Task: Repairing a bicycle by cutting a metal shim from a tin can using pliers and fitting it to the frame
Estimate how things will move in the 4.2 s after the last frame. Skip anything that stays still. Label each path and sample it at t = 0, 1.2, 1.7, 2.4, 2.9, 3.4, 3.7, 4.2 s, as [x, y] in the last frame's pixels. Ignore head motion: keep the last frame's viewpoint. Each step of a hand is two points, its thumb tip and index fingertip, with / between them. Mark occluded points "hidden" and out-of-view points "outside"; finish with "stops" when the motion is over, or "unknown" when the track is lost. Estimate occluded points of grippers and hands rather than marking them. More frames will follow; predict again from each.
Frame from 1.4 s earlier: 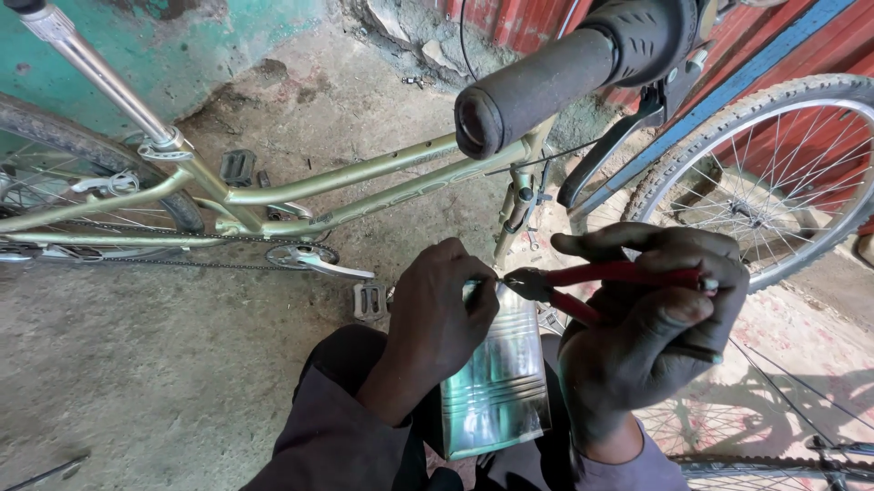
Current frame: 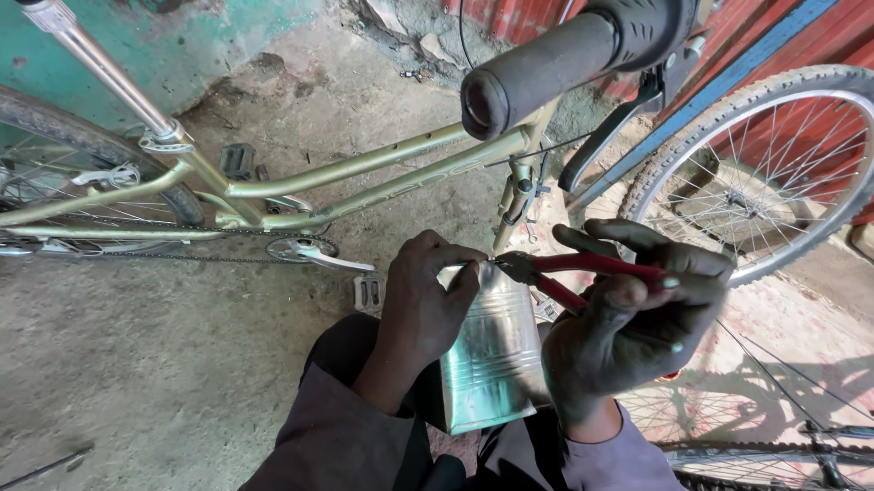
red-handled pliers: [553, 273] [554, 267] [557, 249] [554, 289] [556, 261] [538, 273] [533, 274] [517, 259]
flattened shiny tin can sheet: [490, 346] [496, 359] [499, 365] [497, 363] [494, 360] [491, 356] [491, 359] [491, 365]
left hand: [474, 265]/[487, 260] [479, 277]/[491, 273] [488, 282]/[498, 279] [484, 280]/[497, 279] [467, 279]/[484, 265] [471, 270]/[477, 269] [473, 273]/[480, 274] [468, 284]/[485, 277]
right hand: [639, 286]/[652, 274] [666, 271]/[583, 257] [694, 174]/[764, 63] [646, 345]/[594, 274] [715, 229]/[741, 141] [666, 330]/[586, 265] [644, 308]/[582, 259] [635, 208]/[593, 197]

